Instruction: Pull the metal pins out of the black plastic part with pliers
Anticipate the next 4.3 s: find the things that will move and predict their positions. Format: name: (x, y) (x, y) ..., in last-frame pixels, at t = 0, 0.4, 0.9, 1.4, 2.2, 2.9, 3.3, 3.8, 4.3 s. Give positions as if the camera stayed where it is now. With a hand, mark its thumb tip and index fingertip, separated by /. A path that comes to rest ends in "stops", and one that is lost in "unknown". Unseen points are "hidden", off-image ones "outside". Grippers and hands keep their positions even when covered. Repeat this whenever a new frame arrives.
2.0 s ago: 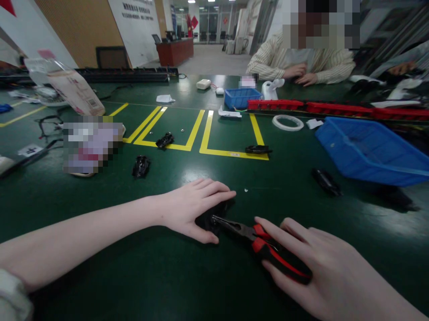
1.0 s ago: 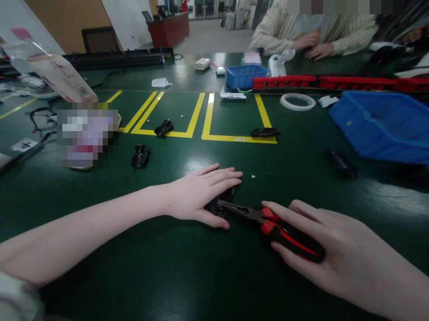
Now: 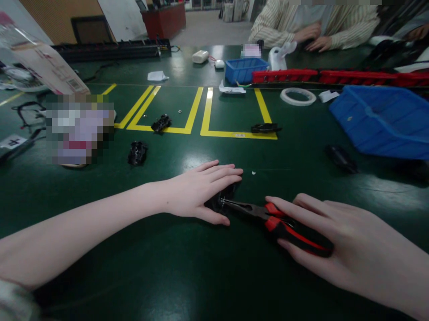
red and black needle-nose pliers: (273, 218) (271, 217) (276, 211) (278, 207) (272, 205) (269, 205) (267, 205) (268, 207) (271, 207)
left hand: (229, 223)/(245, 179) (228, 224)/(244, 179) (223, 223)/(246, 165) (211, 202)/(229, 180) (218, 207)/(225, 189) (220, 205)/(226, 189) (220, 206)/(226, 189) (224, 207)/(233, 186) (224, 204)/(232, 191)
right hand: (286, 231)/(265, 201) (282, 232)/(263, 201) (289, 227)/(272, 190) (292, 218)/(279, 187) (282, 222)/(275, 192) (281, 222)/(273, 195) (279, 221)/(269, 193) (278, 222)/(272, 198) (289, 225)/(276, 197)

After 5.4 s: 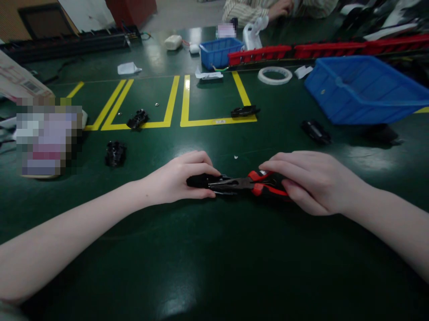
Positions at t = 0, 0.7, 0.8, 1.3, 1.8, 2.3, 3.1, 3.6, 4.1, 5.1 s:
red and black needle-nose pliers: (256, 184) (252, 186) (252, 185) (253, 185) (257, 183) (258, 183) (254, 184) (266, 178) (269, 177) (261, 181)
left hand: (212, 193)/(220, 178) (210, 191)/(218, 176) (210, 190)/(218, 175) (212, 190)/(220, 175) (210, 190)/(220, 175) (211, 191)/(219, 176) (212, 190)/(220, 175) (213, 191)/(221, 169) (213, 191)/(221, 170) (215, 204)/(196, 187)
right hand: (283, 182)/(259, 173) (275, 186)/(257, 174) (275, 184)/(258, 173) (278, 184)/(258, 174) (280, 182)/(261, 173) (280, 181)/(261, 173) (264, 195)/(256, 168) (274, 186)/(269, 157) (271, 182)/(267, 159) (257, 185)/(248, 170)

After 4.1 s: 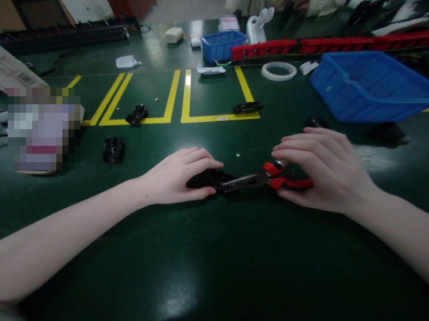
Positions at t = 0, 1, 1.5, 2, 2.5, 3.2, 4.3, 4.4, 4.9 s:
red and black needle-nose pliers: (272, 176) (264, 179) (243, 167) (246, 165) (247, 164) (260, 158) (311, 184) (305, 187) (291, 180)
black plastic part with metal pins: (212, 181) (209, 186) (206, 189) (209, 189) (210, 193) (205, 176) (229, 183) (230, 184) (232, 189)
left hand: (214, 189)/(222, 168) (216, 203)/(196, 185) (216, 202)/(199, 185) (217, 209)/(213, 181) (215, 209)/(205, 187) (205, 194)/(208, 164) (260, 212)/(239, 159) (259, 212)/(235, 161) (257, 213)/(240, 158)
right hand: (274, 180)/(271, 157) (259, 183)/(250, 168) (232, 174)/(229, 157) (247, 179)/(237, 156) (245, 166)/(241, 158) (264, 167)/(265, 138) (310, 188)/(339, 148) (307, 188)/(334, 150) (291, 187)/(303, 152)

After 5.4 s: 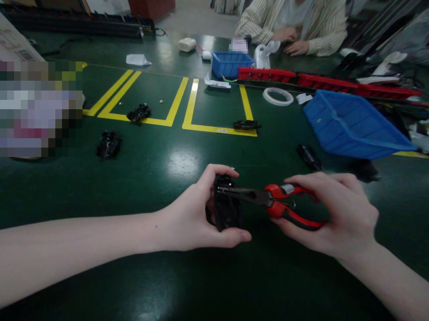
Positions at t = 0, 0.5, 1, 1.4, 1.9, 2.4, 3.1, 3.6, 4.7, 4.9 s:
red and black needle-nose pliers: (275, 201) (278, 198) (271, 193) (275, 191) (272, 189) (273, 191) (274, 194) (269, 191) (275, 192) (275, 192)
black plastic part with metal pins: (227, 203) (225, 196) (223, 190) stops
left hand: (255, 243)/(239, 179) (249, 227)/(236, 165) (248, 217)/(233, 173) (247, 217)/(233, 169) (249, 217)/(232, 168) (247, 216)/(232, 169) (248, 221)/(234, 171) (246, 212)/(231, 166) (245, 216)/(233, 166) (245, 219)/(234, 169)
right hand: (272, 208)/(286, 183) (278, 207)/(290, 184) (272, 202)/(286, 180) (274, 201)/(287, 180) (272, 201)/(283, 179) (271, 202)/(283, 176) (273, 204)/(283, 182) (269, 203)/(274, 178) (275, 201)/(282, 179) (273, 203)/(283, 181)

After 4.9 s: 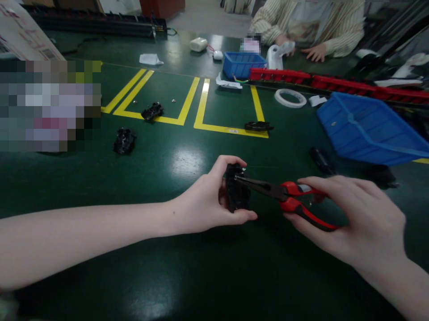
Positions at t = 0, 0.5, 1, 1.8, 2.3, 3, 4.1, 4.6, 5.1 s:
red and black needle-nose pliers: (289, 195) (287, 192) (279, 191) (281, 196) (289, 194) (286, 195) (283, 194) (293, 193) (289, 195)
right hand: (286, 205)/(298, 184) (286, 202)/(299, 182) (279, 203)/(289, 180) (282, 205)/(290, 187) (289, 203)/(301, 184) (286, 204)/(296, 185) (285, 205)/(290, 185) (291, 203)/(303, 179) (291, 206)/(300, 182)

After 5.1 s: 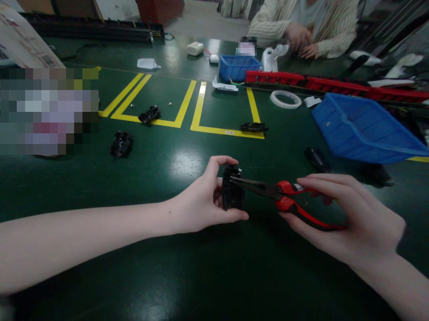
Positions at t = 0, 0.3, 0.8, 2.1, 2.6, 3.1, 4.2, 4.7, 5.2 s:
red and black needle-nose pliers: (284, 195) (284, 196) (285, 195) (298, 202) (293, 202) (288, 200) (285, 198) (280, 192) hidden
left hand: (253, 220)/(239, 167) (258, 222)/(242, 171) (257, 217)/(244, 175) (254, 216)/(243, 163) (252, 217)/(245, 164) (261, 225)/(245, 172) (258, 214)/(244, 172) (254, 214)/(239, 164) (256, 209)/(239, 165)
right hand: (286, 205)/(293, 182) (284, 205)/(292, 185) (285, 205)/(296, 183) (297, 208)/(313, 181) (292, 210)/(303, 184) (287, 209)/(294, 186) (283, 208)/(291, 187) (278, 201)/(288, 188) unknown

